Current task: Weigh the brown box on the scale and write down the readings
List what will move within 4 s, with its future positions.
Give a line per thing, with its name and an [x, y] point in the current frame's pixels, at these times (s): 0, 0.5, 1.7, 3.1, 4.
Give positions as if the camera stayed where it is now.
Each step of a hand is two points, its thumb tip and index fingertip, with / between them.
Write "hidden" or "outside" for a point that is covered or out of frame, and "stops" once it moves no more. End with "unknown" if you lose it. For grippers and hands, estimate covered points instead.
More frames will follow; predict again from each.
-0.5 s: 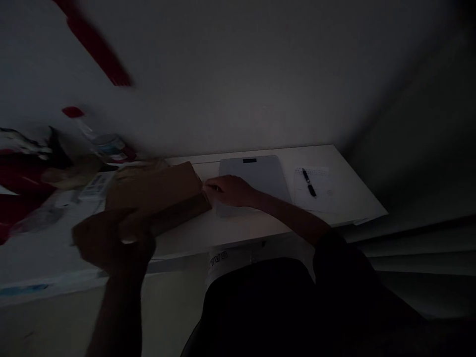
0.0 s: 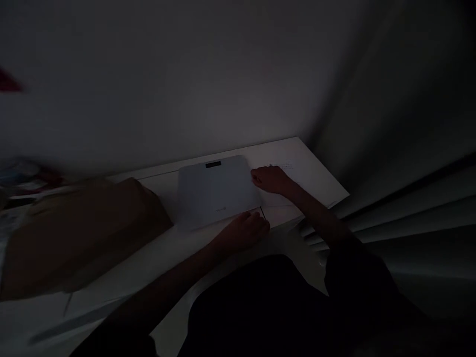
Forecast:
black pen: [276, 178] [278, 178] [292, 161] [290, 161] [274, 180]
left hand: [261, 228]/[264, 225] [289, 218]/[293, 214] stops
right hand: [253, 179]/[258, 181] [273, 176]/[276, 172] [273, 162]/[281, 167] [276, 161]/[280, 168] [278, 168]/[272, 167]

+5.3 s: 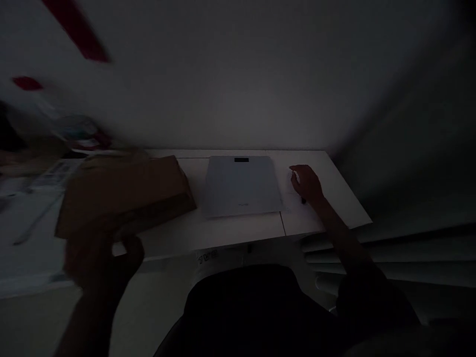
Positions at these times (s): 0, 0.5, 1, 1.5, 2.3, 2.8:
brown cardboard box: [125, 196] [125, 196] [125, 201] [124, 201] [223, 168] [244, 173]
left hand: [134, 236]/[128, 209] [53, 232]/[29, 218] unknown
right hand: [292, 174]/[288, 168] [194, 173]/[199, 163] [167, 179]/[170, 174] [167, 181]/[170, 170] [262, 166]/[257, 155] [280, 172]/[273, 162]

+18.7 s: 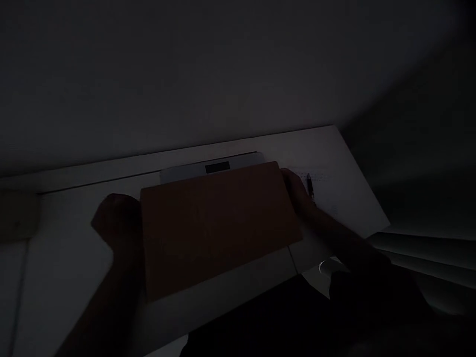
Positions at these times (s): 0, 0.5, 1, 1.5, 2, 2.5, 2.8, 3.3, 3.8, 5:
brown cardboard box: [217, 226] [217, 226] [217, 226] [223, 212] [208, 206] [74, 249] [52, 266] [71, 257] [96, 243] [96, 243]
black pen: [310, 187] [310, 187] [310, 187] [310, 187] [310, 187] [310, 187] [310, 187] [310, 187] [310, 187] [300, 194]
right hand: [282, 169]/[286, 183] [285, 165]/[286, 178] [299, 174]/[280, 166] [294, 225]/[275, 182] [288, 237]/[265, 183] [112, 282]/[101, 215] [75, 293]/[56, 239] [57, 306]/[53, 251] [137, 323]/[151, 297] [312, 189]/[301, 184]

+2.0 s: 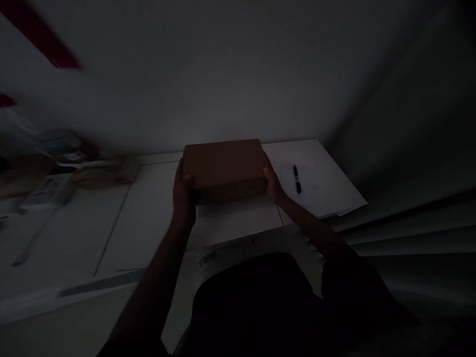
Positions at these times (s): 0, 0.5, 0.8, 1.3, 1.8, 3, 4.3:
brown cardboard box: [225, 171] [152, 188] [133, 204] [136, 209] [148, 208] stops
black pen: [297, 179] [297, 179] [297, 179] [297, 179] [297, 179] [291, 182] [308, 158]
left hand: [192, 175]/[186, 158] [92, 208]/[77, 186] [66, 230]/[47, 212] [68, 235]/[47, 221] [149, 229]/[142, 211] [304, 215]/[310, 213] [305, 216]/[308, 214]
right hand: [265, 166]/[258, 150] [187, 170]/[183, 153] [165, 184]/[160, 165] [157, 187]/[155, 173] [193, 186]/[194, 195] [298, 175]/[290, 172] [297, 162]/[298, 161]

